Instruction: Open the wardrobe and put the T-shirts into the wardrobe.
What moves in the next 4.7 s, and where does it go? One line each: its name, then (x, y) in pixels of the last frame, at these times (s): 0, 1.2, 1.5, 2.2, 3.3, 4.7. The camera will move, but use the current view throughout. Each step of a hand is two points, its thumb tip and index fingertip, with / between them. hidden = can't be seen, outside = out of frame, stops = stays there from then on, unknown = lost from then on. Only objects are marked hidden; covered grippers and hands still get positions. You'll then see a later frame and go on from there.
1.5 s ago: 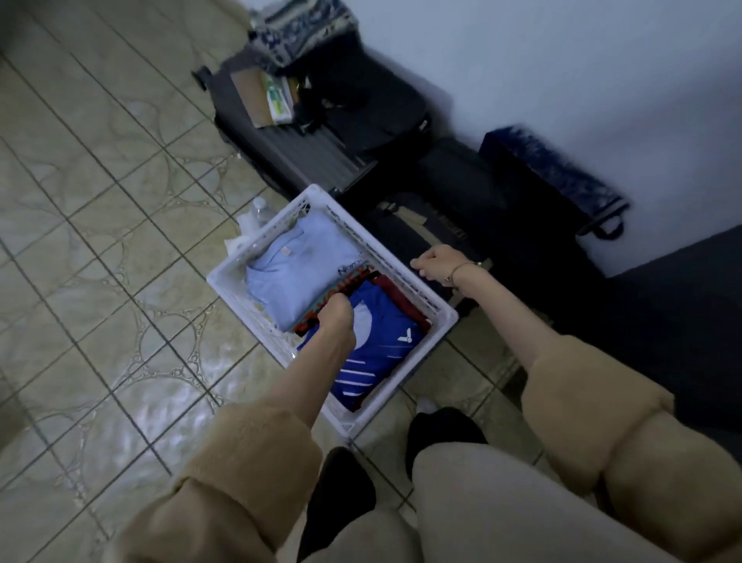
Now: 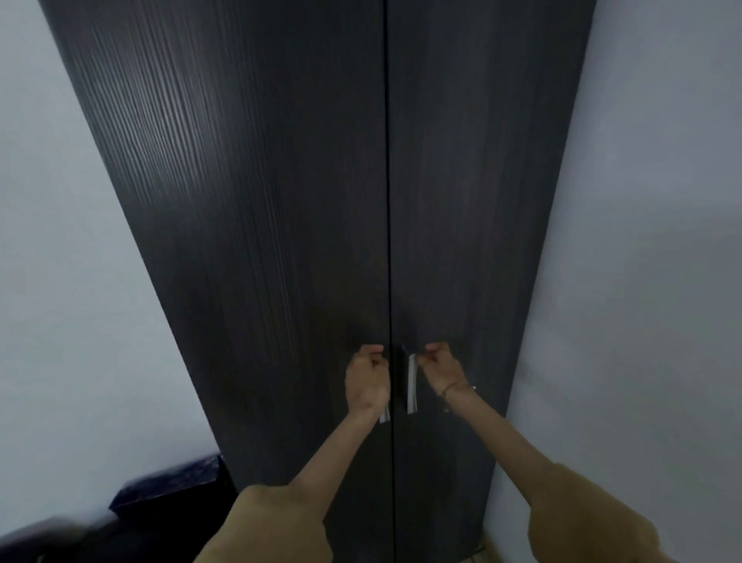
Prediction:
dark wooden left wardrobe door: (267, 255) (341, 253) (341, 253) (341, 253) (263, 214) (226, 294)
dark wooden right wardrobe door: (470, 255) (584, 231) (611, 218) (663, 221) stops
left hand: (377, 358)/(383, 347) (699, 396)/(644, 319) (725, 378)/(695, 316) (471, 353)/(466, 321) (376, 375)/(383, 373) outside
right hand: (417, 352)/(426, 347) (635, 435)/(623, 409) (683, 432)/(676, 407) (572, 388)/(578, 361) (368, 267)/(383, 240) outside

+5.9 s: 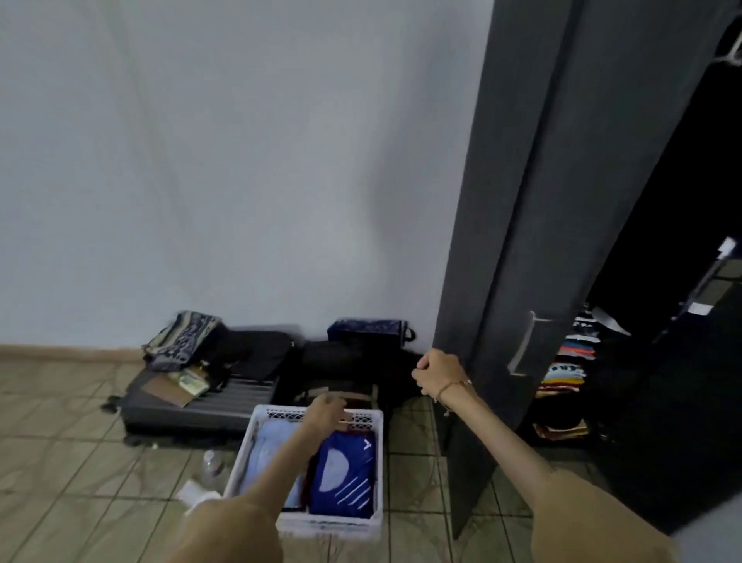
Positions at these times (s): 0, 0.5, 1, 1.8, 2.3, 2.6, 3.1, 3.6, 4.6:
folded T-shirt stack with royal blue top: (344, 474) (344, 474) (344, 474) (341, 475) (341, 473) (340, 467) (338, 438) (344, 393) (499, 467)
left hand: (339, 409)/(347, 411) (318, 464)/(323, 463) (329, 496)/(332, 497) (335, 497)/(332, 496) (336, 497)/(332, 493) (335, 489)/(335, 490) (324, 464)/(321, 464) (324, 411)/(328, 410) (447, 418)/(451, 431)
right hand: (413, 370)/(415, 375) (365, 414)/(369, 417) (350, 433)/(353, 427) (343, 455)/(348, 433) (344, 452)/(349, 448) (344, 447)/(348, 447) (346, 415)/(348, 415) (360, 364)/(362, 363) (568, 461)/(556, 451)

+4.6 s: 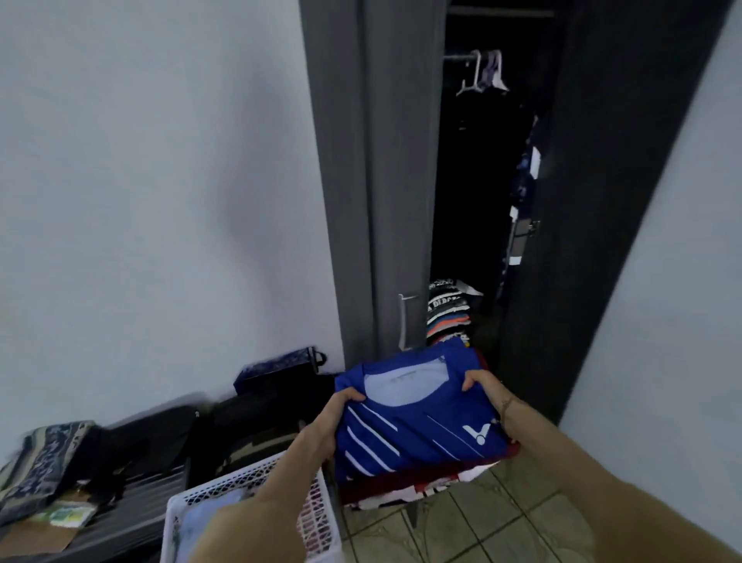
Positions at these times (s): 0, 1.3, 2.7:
folded T-shirt stack with royal blue top: (417, 420) (605, 304) (446, 244)
left hand: (368, 400)/(374, 408) (555, 282)/(555, 287) (416, 238)/(421, 241)
right hand: (461, 391)/(453, 389) (647, 277)/(641, 285) (463, 233)/(464, 231)

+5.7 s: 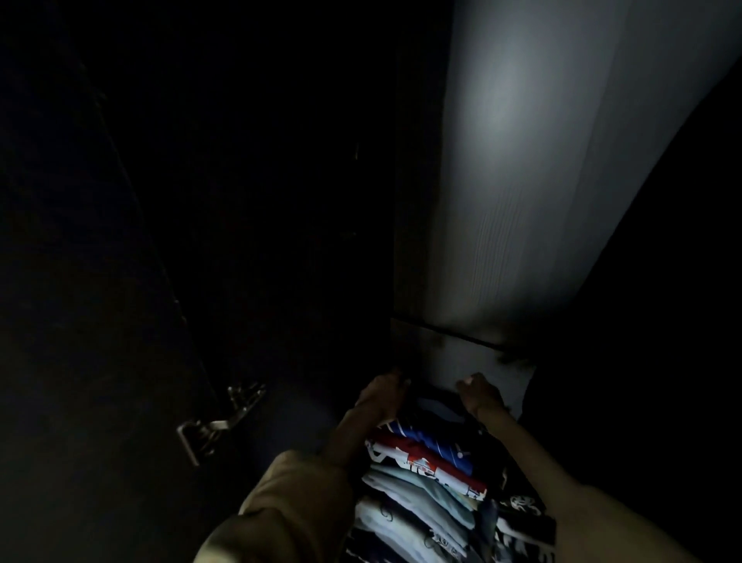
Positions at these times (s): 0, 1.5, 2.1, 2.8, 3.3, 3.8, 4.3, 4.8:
folded T-shirt stack with royal blue top: (431, 432) (412, 472) (412, 472) hidden hidden hidden hidden hidden
folded T-shirt stack with light blue top: hidden (48, 554) (48, 554) (48, 554) (48, 554) (48, 554) (84, 540) (81, 546)

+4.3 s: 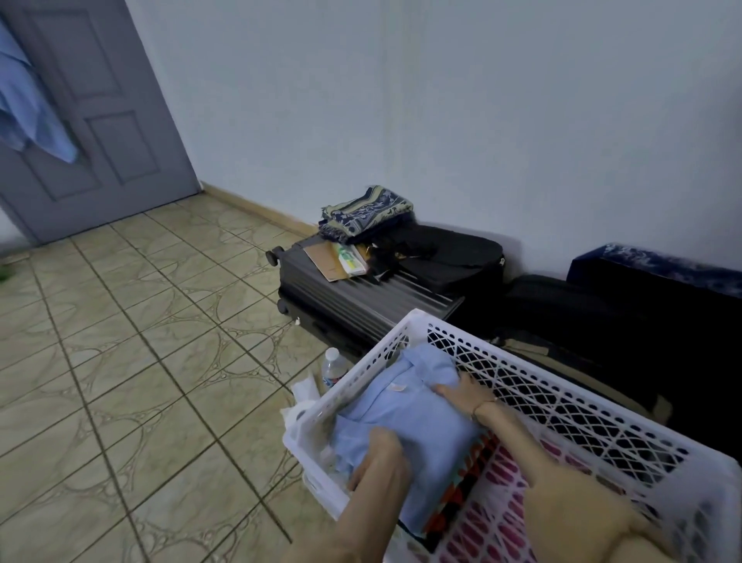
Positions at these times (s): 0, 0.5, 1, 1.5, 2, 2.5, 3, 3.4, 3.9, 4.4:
folded T-shirt stack with light blue top: (412, 432) (424, 439) (433, 442) (446, 443) (458, 428) (447, 399) (482, 126) hidden hidden hidden
right hand: (424, 380)/(459, 376) (444, 390)/(476, 403) (453, 390)/(472, 403) (467, 403)/(480, 420) (497, 403)/(488, 403) (483, 371)/(479, 393) (565, 62)/(547, 148) unknown

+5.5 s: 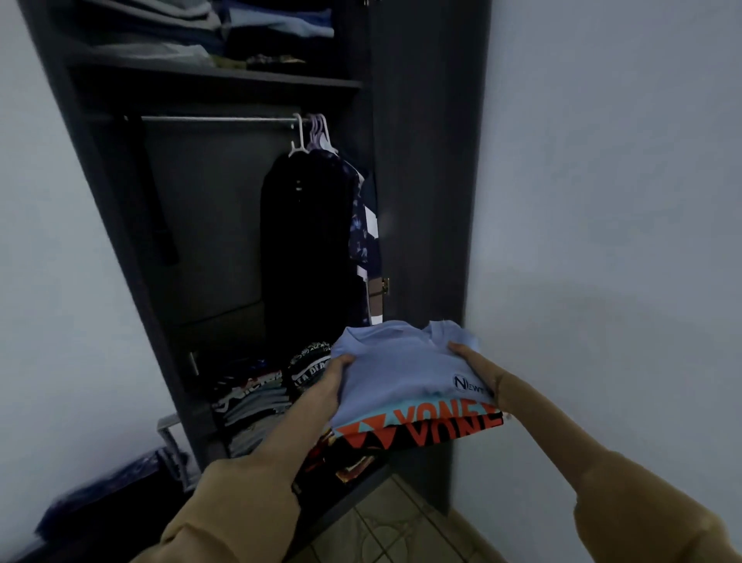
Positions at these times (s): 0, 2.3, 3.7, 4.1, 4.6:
folded T-shirt stack with light blue top: (408, 381) (241, 285) hidden hidden (240, 338)
left hand: (358, 354)/(367, 367) (215, 282)/(218, 289) unknown

